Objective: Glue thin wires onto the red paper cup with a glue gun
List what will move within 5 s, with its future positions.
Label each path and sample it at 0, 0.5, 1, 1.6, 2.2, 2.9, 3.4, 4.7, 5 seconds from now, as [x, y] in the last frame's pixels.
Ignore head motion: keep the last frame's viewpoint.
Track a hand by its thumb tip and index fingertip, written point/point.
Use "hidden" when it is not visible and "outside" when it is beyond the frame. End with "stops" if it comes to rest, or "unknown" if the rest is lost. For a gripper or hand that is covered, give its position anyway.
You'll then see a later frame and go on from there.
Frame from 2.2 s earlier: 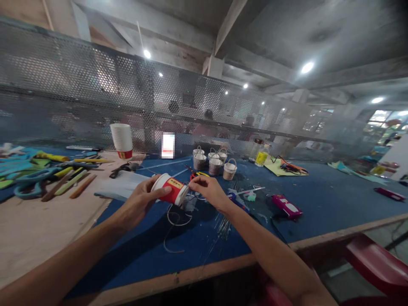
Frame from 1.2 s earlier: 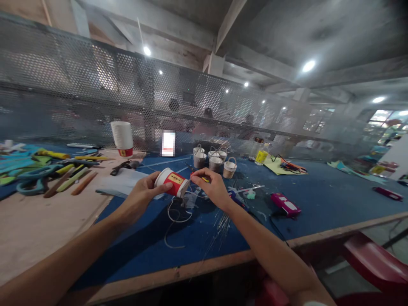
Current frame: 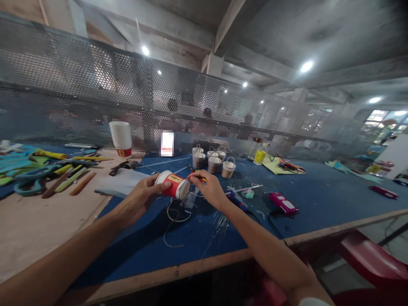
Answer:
red and white paper cup: [173, 184] [171, 182] [171, 183] [171, 183] [170, 181] [167, 179] stops
blue hot glue gun: [235, 197] [235, 197] [235, 197] [233, 185] [208, 160] [204, 184] stops
left hand: [173, 183]/[174, 180] [171, 180]/[172, 177] [172, 181]/[171, 178] [172, 181]/[172, 177] [173, 181]/[172, 179] [169, 180]/[168, 176] stops
right hand: [191, 178]/[188, 179] [217, 174]/[215, 173] [242, 202]/[249, 208] [238, 192]/[240, 194] [211, 171]/[211, 171] [200, 195]/[203, 195] stops

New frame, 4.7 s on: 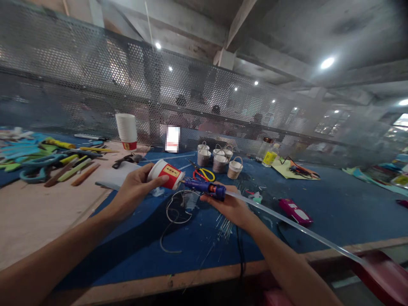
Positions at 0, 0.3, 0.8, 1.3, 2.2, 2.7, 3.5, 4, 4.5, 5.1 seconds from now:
red and white paper cup: [166, 175] [166, 175] [166, 176] [166, 176] [167, 176] [165, 174] [167, 175] [170, 179] [172, 184] [174, 188]
blue hot glue gun: [205, 188] [206, 187] [208, 185] [210, 184] [211, 181] [221, 170] [229, 202] [242, 203] stops
left hand: [170, 178]/[167, 174] [168, 180]/[166, 175] [170, 178]/[167, 175] [171, 177]/[167, 175] [170, 179]/[167, 175] [167, 173]/[166, 169] [168, 173]/[167, 169] [171, 179]/[172, 174] [175, 182]/[176, 177] [177, 185]/[179, 181]
right hand: [202, 198]/[205, 196] [203, 196]/[206, 195] [205, 195]/[208, 196] [203, 194]/[208, 195] [205, 191]/[206, 191] [217, 175]/[221, 179] [231, 205]/[236, 207] [185, 195]/[190, 173] [192, 180]/[194, 180] [191, 174]/[192, 176]

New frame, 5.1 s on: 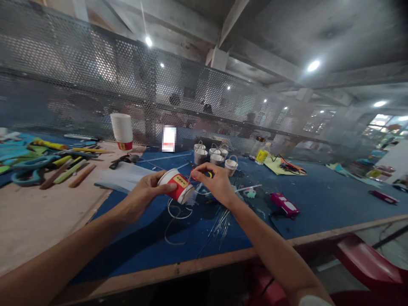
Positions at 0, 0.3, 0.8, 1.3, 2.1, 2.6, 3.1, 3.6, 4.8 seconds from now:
left hand: [179, 183]/[181, 179] [178, 184]/[180, 176] [176, 183]/[175, 179] [175, 181]/[174, 178] [175, 182]/[173, 179] [174, 183]/[177, 173] [175, 182]/[177, 176] [173, 179]/[175, 172] [177, 182]/[176, 184]
right hand: [192, 172]/[193, 174] [193, 173]/[194, 174] [196, 174]/[197, 176] [197, 177]/[198, 179] [196, 178]/[199, 180] [193, 181]/[196, 182] [191, 182]/[196, 183] [194, 177]/[193, 179] [190, 183]/[189, 182]

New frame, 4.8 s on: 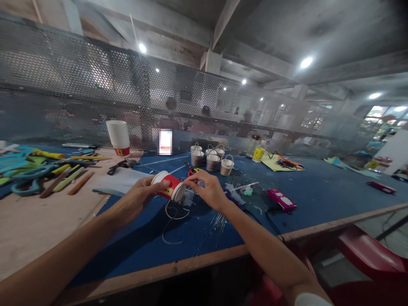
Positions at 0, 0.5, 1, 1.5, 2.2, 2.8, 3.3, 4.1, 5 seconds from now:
red and white paper cup: [169, 186] [170, 186] [169, 185] [167, 181] [161, 180] [146, 196] [145, 192] [144, 189] [142, 189]
blue hot glue gun: [235, 196] [235, 196] [235, 196] [235, 196] [235, 196] [217, 194] [184, 176] [183, 194] [183, 197]
left hand: [172, 183]/[171, 185] [172, 184]/[172, 185] [173, 183]/[173, 184] [172, 180]/[171, 179] [165, 183]/[164, 177] [151, 197]/[151, 193] [149, 193]/[150, 189] [147, 191]/[147, 185] [147, 190]/[147, 186]
right hand: [185, 183]/[185, 183] [187, 182]/[187, 183] [187, 181]/[186, 183] [184, 183]/[184, 182] [232, 198]/[236, 200] [226, 190]/[225, 196] [189, 179]/[190, 178] [184, 198]/[183, 191] [184, 200]/[188, 195]

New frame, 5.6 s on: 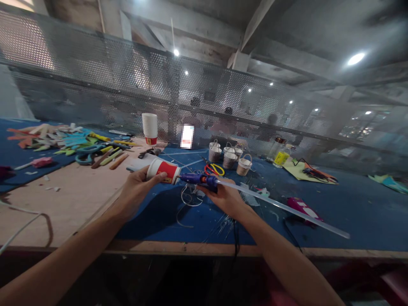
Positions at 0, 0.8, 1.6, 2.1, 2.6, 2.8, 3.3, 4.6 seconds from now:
blue hot glue gun: [201, 180] [202, 178] [204, 176] [204, 175] [204, 175] [204, 175] [205, 175] [240, 190]
right hand: [199, 188]/[204, 185] [200, 186]/[203, 181] [202, 184]/[204, 179] [204, 183]/[205, 178] [204, 183]/[205, 178] [203, 183]/[204, 178] [200, 185]/[202, 183] [244, 191]/[247, 195]

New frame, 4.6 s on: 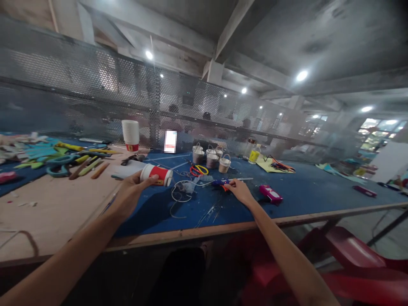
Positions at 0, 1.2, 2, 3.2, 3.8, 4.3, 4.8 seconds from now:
right hand: [225, 184]/[228, 187] [176, 172]/[178, 175] [177, 170]/[178, 173] [177, 172]/[179, 174] [177, 173]/[179, 175] [177, 175]/[179, 178] [177, 176]/[182, 174]

